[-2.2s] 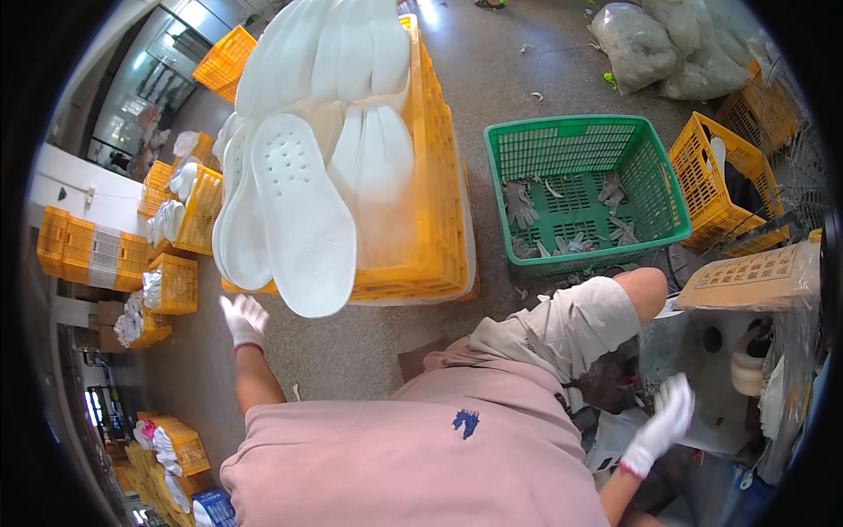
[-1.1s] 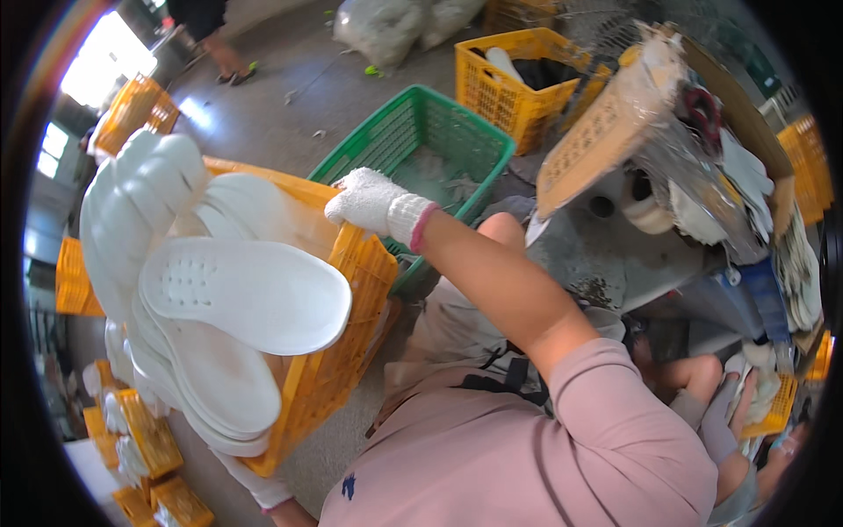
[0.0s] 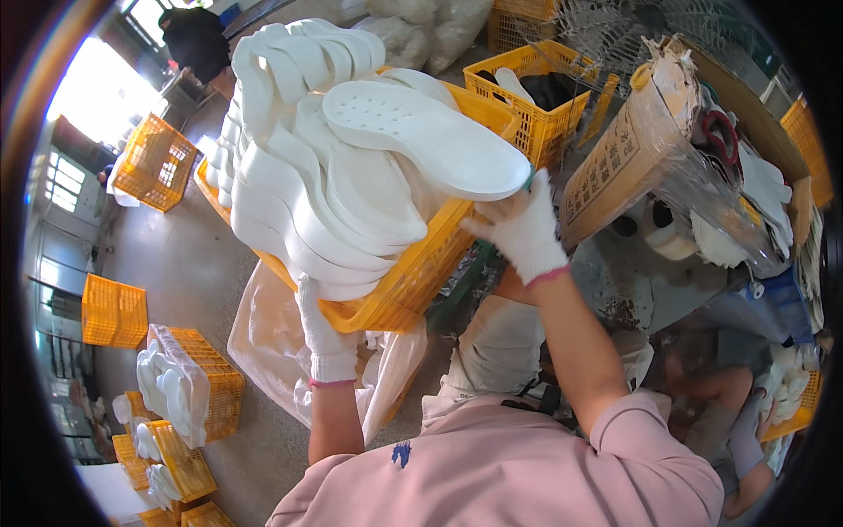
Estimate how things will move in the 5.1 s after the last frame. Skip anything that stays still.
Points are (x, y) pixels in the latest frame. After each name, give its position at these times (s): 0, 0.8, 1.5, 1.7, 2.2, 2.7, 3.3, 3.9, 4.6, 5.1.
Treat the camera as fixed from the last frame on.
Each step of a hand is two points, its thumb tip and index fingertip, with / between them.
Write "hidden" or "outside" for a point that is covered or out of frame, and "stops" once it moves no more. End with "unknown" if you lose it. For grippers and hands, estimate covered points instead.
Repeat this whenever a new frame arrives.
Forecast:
yellow crate of white soles: (358, 198) (400, 164) (394, 165) (422, 164) stops
white shoe sole: (428, 134) (487, 155) (533, 202) (563, 271) (615, 323) (631, 327) (664, 346) (637, 267) (674, 301) (616, 318)
white shoe sole: (256, 90) (331, 57) (383, 75) (383, 75) hidden hidden hidden hidden hidden hidden
left hand: (308, 277)/(314, 258) (401, 266)/(378, 248) (400, 270)/(400, 263) (409, 273)/(407, 267) (438, 304)/(437, 314) (628, 303)/(628, 292) (675, 293)/(675, 296) (627, 247)/(612, 243) (682, 274)/(676, 278) (656, 304)/(648, 298)
right hand: (536, 158)/(494, 156) (496, 217)/(487, 216) (569, 262)/(570, 247) (615, 328)/(614, 310) (651, 383)/(648, 372) (674, 384)/(670, 375) (677, 377)/(694, 369) (693, 293)/(693, 292) (691, 317)/(711, 309) (693, 265)/(690, 267)

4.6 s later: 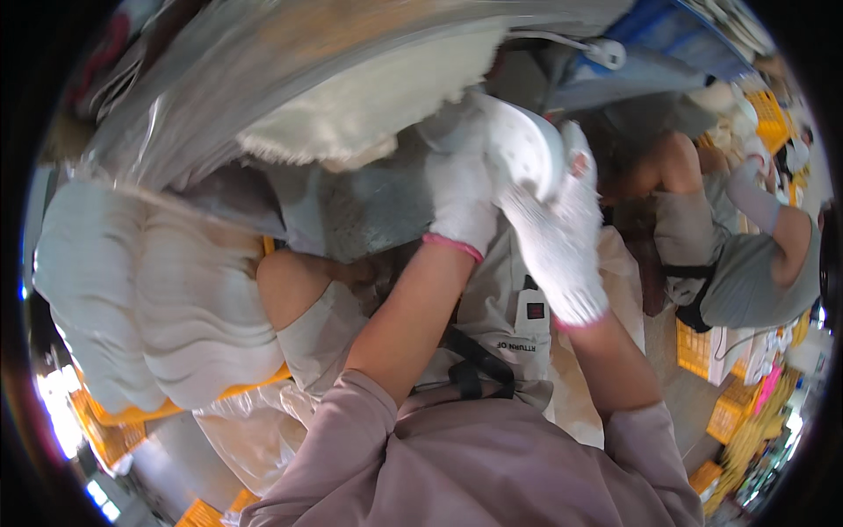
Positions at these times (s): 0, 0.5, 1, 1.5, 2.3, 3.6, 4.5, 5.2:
white shoe sole: (507, 142) (450, 219) (414, 228) (408, 171) (409, 199) (434, 262) (433, 250) (429, 237)
left hand: (469, 122)/(474, 128) (457, 197)/(450, 189) (362, 160)/(408, 144) (382, 142)/(404, 133) (366, 144)/(400, 137) (369, 164)/(403, 161) (396, 185)/(401, 171) (375, 191)/(415, 184)
right hand: (513, 185)/(550, 137) (462, 106)/(470, 105) (430, 277)/(408, 245) (389, 194)/(400, 181) (392, 258)/(405, 214) (371, 251)/(378, 205) (436, 337)/(440, 259) (447, 346)/(451, 295)

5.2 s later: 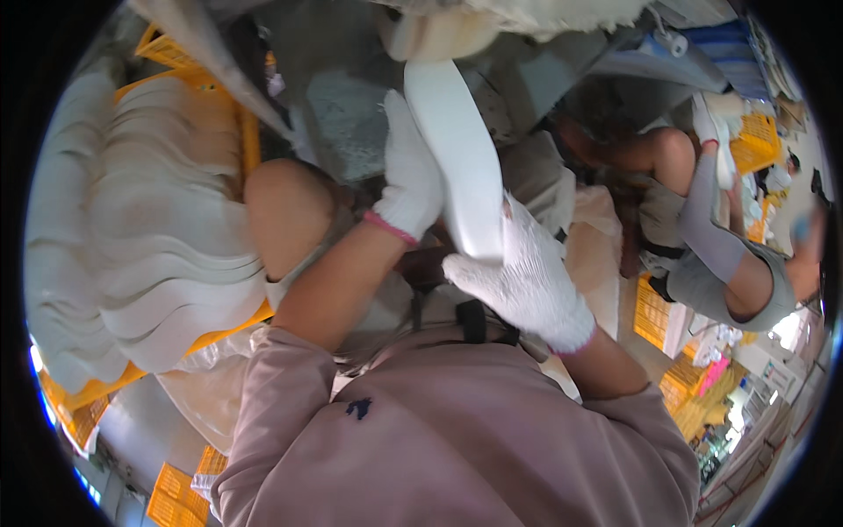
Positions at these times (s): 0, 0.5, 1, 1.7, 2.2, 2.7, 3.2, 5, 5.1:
white shoe sole: (461, 158) (474, 173) (468, 184) (601, 259) hidden hidden hidden hidden hidden
left hand: (397, 104)/(442, 104) (389, 85)/(429, 84) (373, 80)/(423, 72) (338, 221)/(329, 202) (102, 239)/(73, 258) unknown
right hand: (476, 277)/(485, 221) (505, 241)/(509, 202) (495, 269)/(521, 215) (575, 246)/(582, 221) (539, 231)/(538, 209) (456, 254)/(450, 234) (83, 265)/(55, 244) (608, 260)/(625, 230) (613, 260)/(632, 228)

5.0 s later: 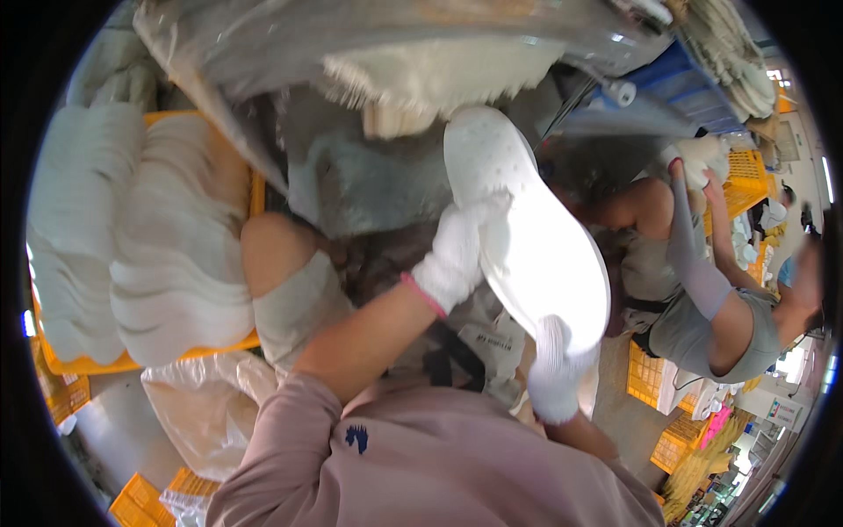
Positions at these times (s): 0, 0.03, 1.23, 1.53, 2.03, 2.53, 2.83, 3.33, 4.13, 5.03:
white shoe sole: (529, 231) (536, 229) (516, 184) (511, 142) (431, 151) (487, 201) (457, 187) (418, 169) (431, 227) (413, 171)
left hand: (496, 196)/(502, 187) (498, 190)/(506, 183) (492, 145)/(484, 142) (473, 116)/(468, 122) (384, 157)/(354, 148) (476, 163)/(464, 143) (429, 151)/(463, 156) (402, 133)/(428, 132) (414, 145)/(420, 130) (372, 130)/(409, 124)
right hand: (558, 313)/(578, 284) (562, 312)/(583, 281) (530, 224)/(553, 183) (525, 178)/(560, 150) (494, 116)/(498, 114) (478, 166)/(491, 133) (479, 248)/(461, 221) (412, 199)/(418, 177) (396, 175)/(408, 159) (393, 212)/(411, 187)

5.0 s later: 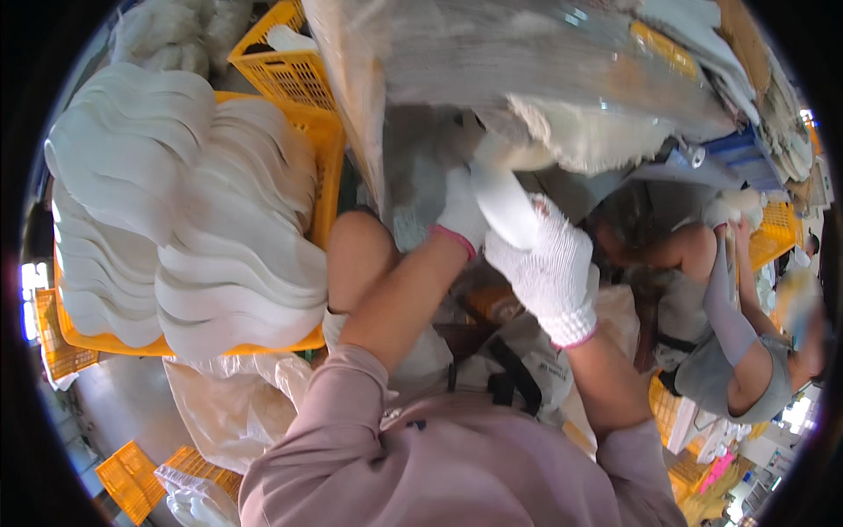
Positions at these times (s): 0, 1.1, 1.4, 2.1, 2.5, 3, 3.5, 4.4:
white shoe sole: (501, 200) (491, 204) (500, 260) (502, 200) (504, 201) (521, 227) (523, 213) (543, 241)
left hand: (456, 150)/(491, 149) (473, 168)/(503, 174) (458, 159)/(484, 168) (448, 143)/(490, 148) (458, 150)/(522, 155) (489, 172)/(523, 173) (480, 159)/(520, 159) (494, 182)/(536, 181)
right hand: (490, 241)/(511, 220) (488, 249)/(511, 221) (496, 247)/(495, 193) (496, 263)/(502, 233) (517, 261)/(520, 242) (518, 283)/(522, 264) (524, 271)/(532, 256) (526, 312)/(533, 275)

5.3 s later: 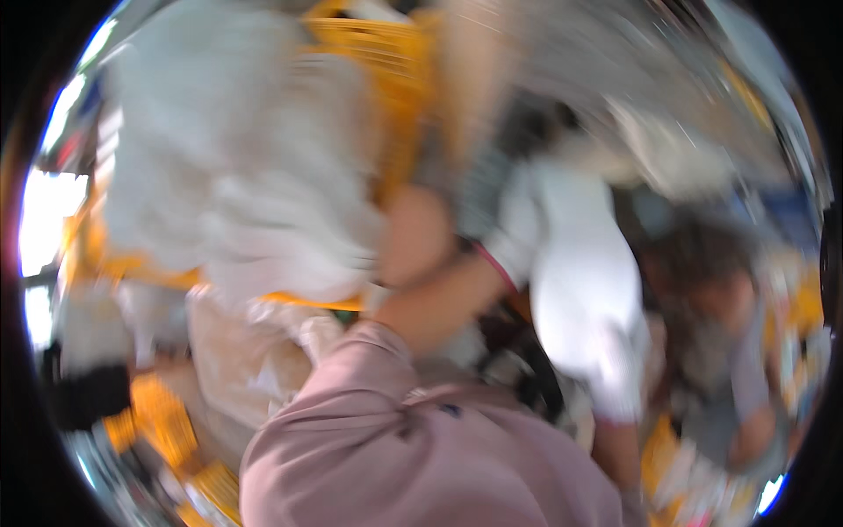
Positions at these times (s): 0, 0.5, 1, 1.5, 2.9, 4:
white shoe sole: hidden (155, 105) (149, 121) (84, 184) (586, 201) (582, 200)
left hand: (547, 170)/(569, 175) (197, 84)/(156, 118) (144, 120)/(145, 94) (83, 210)/(90, 182) (554, 193)/(540, 178) (551, 192)/(533, 175)
right hand: (602, 328)/(606, 308) (617, 327)/(630, 311) (393, 293)/(381, 233) (218, 205)/(218, 171) (628, 212)/(647, 202) (654, 186)/(651, 191)

